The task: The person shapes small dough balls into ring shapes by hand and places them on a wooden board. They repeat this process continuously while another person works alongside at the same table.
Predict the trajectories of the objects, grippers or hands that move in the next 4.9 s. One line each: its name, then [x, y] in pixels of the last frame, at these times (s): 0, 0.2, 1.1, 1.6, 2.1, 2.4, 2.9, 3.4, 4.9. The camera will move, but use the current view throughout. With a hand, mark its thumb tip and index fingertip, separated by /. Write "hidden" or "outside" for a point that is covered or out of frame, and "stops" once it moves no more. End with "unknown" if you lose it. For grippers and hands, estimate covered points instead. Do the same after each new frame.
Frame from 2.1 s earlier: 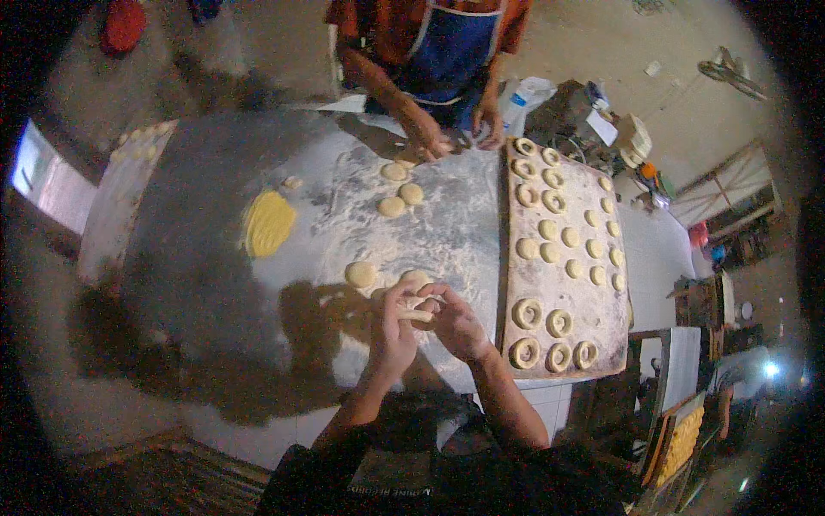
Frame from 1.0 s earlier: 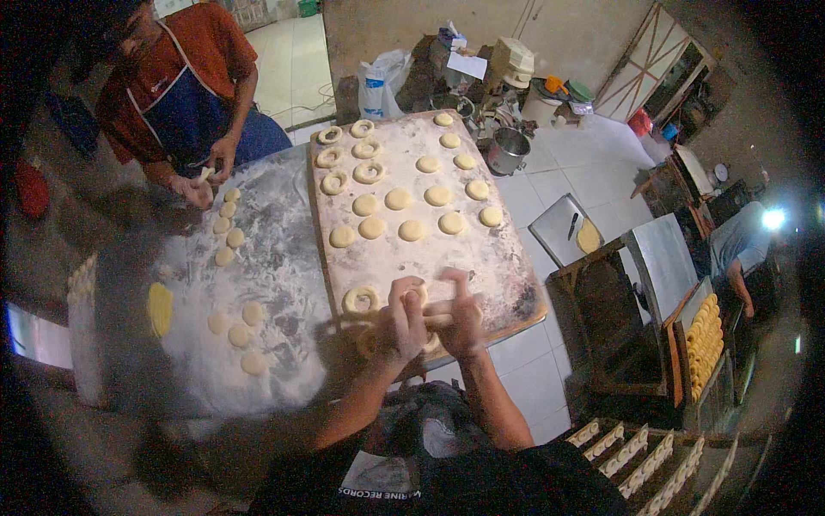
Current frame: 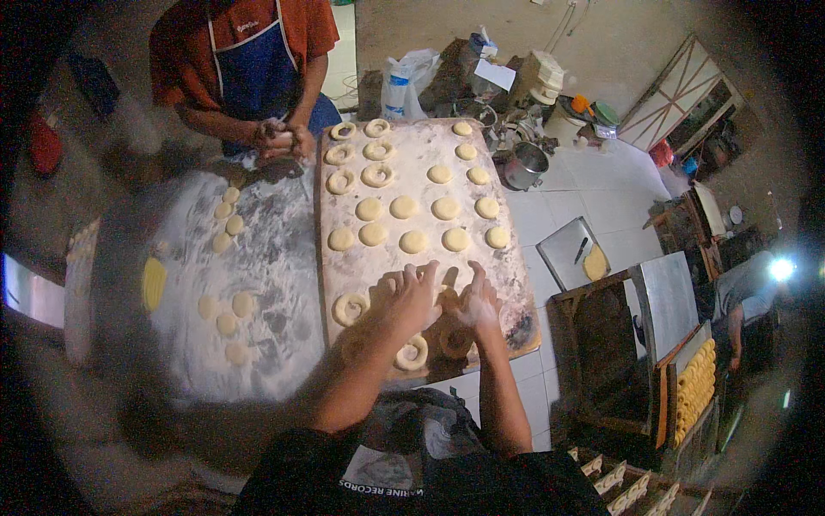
dough piece: [412, 241] [412, 241] [253, 311] [209, 307] [245, 325] [333, 316] [476, 348] [492, 338] [494, 341]
dough piece: [498, 237] [498, 237] [498, 237] [498, 237] [498, 237] [498, 237] [498, 237] [498, 237] [210, 357]
left hand: [440, 302]/[429, 263] [425, 264]/[412, 236] [257, 323]/[252, 313] [219, 315]/[207, 292] [234, 314]/[246, 305] [318, 307]/[327, 299] [473, 320]/[474, 318] [492, 314]/[485, 284] [223, 366]/[222, 358]
right hand: [447, 297]/[475, 264] [463, 267]/[482, 248] [266, 320]/[265, 302] [224, 309]/[220, 283] [246, 295]/[246, 280] [333, 309]/[343, 291] [491, 333]/[488, 310] [503, 324]/[526, 307] [220, 362]/[219, 347]

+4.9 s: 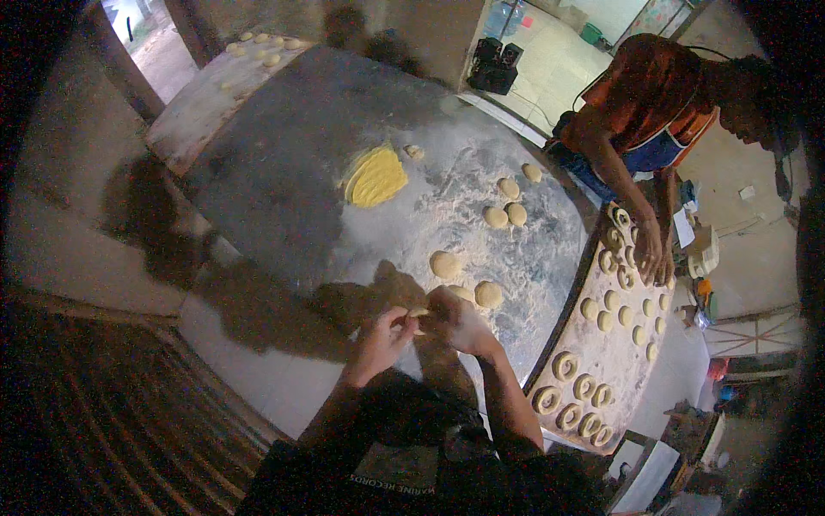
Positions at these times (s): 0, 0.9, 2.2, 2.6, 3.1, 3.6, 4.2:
dough piece: [419, 316] [492, 314] [605, 441] [607, 439] [613, 444] stops
dough piece: hidden hidden hidden hidden hidden [458, 321] [509, 332]
left hand: [414, 326]/[408, 313] [464, 322]/[466, 313] [624, 429]/[631, 409] [608, 436]/[627, 416] [471, 330]/[471, 315] [449, 336]/[444, 325] [494, 320]/[499, 296]
right hand: [425, 327]/[431, 311] [491, 334]/[500, 300] [619, 436]/[624, 438] [605, 439]/[619, 438] [560, 375]/[560, 368] [468, 333]/[476, 317] [541, 332]/[534, 310]

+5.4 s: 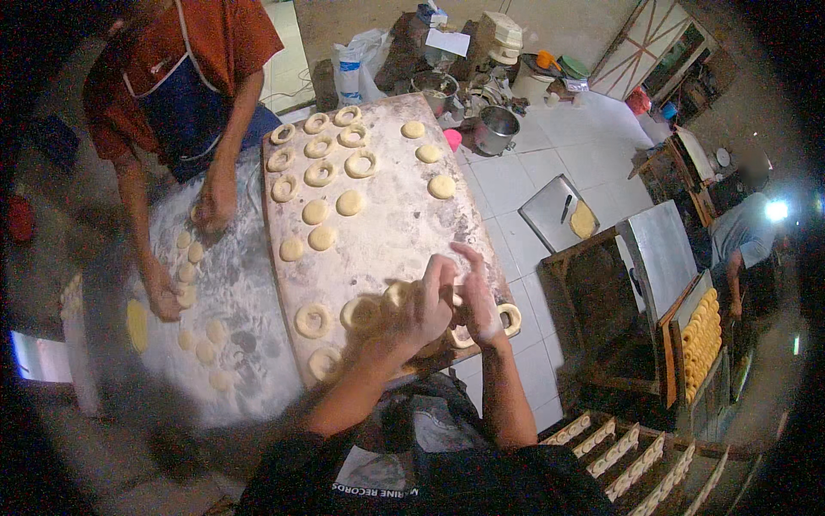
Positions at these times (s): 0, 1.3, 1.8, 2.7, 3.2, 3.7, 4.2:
dough piece: hidden [218, 376] [184, 364] [437, 311] [506, 268] [482, 278] [483, 283]
dough piece: [291, 249] [291, 249] [291, 249] [291, 249] [291, 249] [291, 249] [279, 310]
left hand: [446, 266]/[446, 265] [245, 382]/[239, 375] [221, 358]/[197, 344] [406, 284]/[413, 274] [494, 258]/[491, 250] [451, 268]/[436, 237] [280, 313]/[268, 299]
right hand: [474, 269]/[462, 247] [231, 378]/[230, 362] [201, 356]/[199, 337] [428, 288]/[429, 267] [504, 253]/[503, 240] [478, 266]/[499, 238] [309, 251]/[317, 239]

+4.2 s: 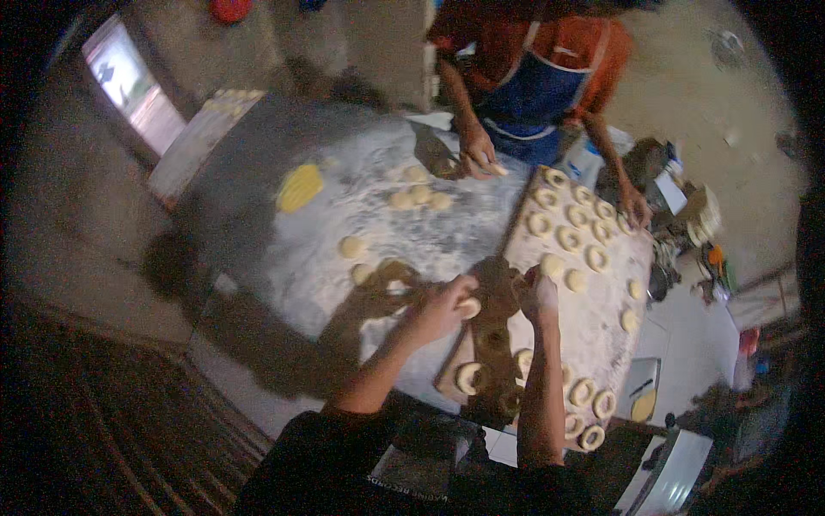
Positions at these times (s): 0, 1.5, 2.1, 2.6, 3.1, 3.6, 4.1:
dough piece: [531, 280] [451, 326] [564, 344] [563, 309] [544, 326] stops
dough piece: hidden hidden [335, 281] [335, 281] [335, 281] [369, 264] [356, 254]
left hand: [466, 309]/[464, 290] [444, 309]/[449, 303] [549, 317]/[549, 317] [555, 303]/[552, 279] [484, 312]/[480, 283] [361, 272]/[363, 268] [359, 264]/[355, 242]
right hand: [514, 281]/[524, 278] [450, 312]/[458, 294] [570, 324]/[565, 312] [563, 305]/[578, 295] [497, 313]/[516, 288] [368, 272]/[378, 253] [365, 264]/[369, 242]

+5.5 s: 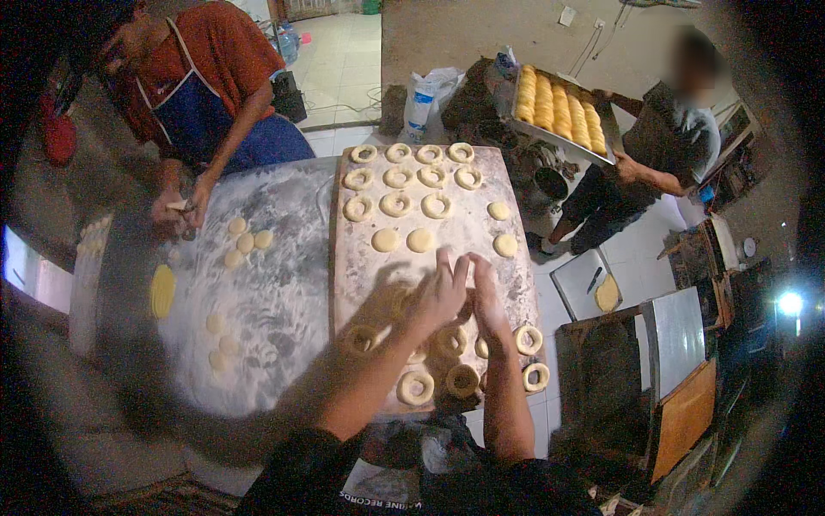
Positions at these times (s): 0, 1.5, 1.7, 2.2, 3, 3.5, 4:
dough piece: [467, 290] [449, 303] stops
dough piece: [505, 244] [267, 324] [257, 336] [252, 344] [360, 322] [363, 304] [363, 304]
dough piece: hidden hidden hidden hidden [226, 347] [226, 347] [270, 318]
left hand: [464, 272]/[456, 256] [256, 335]/[256, 328] [251, 339]/[246, 324] [239, 335]/[238, 317] [350, 298]/[351, 296] [352, 269]/[331, 248] [286, 318]/[273, 305]
right hand: [478, 264]/[478, 257] [262, 332]/[264, 318] [251, 325]/[248, 298] [249, 316]/[252, 300] [364, 299]/[359, 286] [370, 272]/[388, 233] [296, 313]/[296, 293]

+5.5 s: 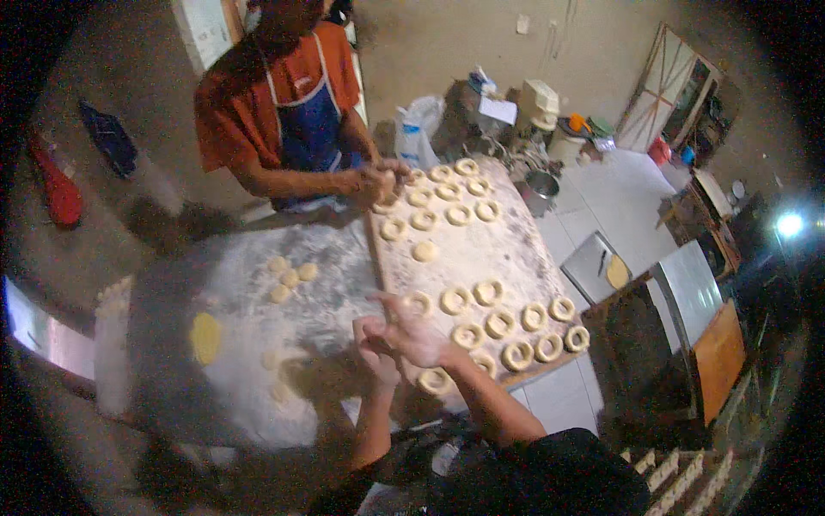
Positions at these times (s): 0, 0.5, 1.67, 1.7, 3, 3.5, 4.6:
dough piece: [387, 335] [516, 290] [523, 283] [523, 283] [523, 283] [523, 283] hidden
dough piece: hidden hidden [302, 366] [299, 369] [402, 339] [518, 296] [545, 255]
left hand: [371, 327]/[379, 323] [501, 277]/[498, 281] [305, 409]/[292, 404] [303, 409]/[289, 405] [381, 337]/[379, 330] [512, 282]/[511, 285] [547, 247]/[532, 232]
right hand: [384, 318]/[380, 304] [517, 281]/[511, 269] [298, 383]/[293, 367] [294, 387]/[286, 370] [398, 328]/[386, 308] [536, 270]/[510, 263] [549, 254]/[558, 245]

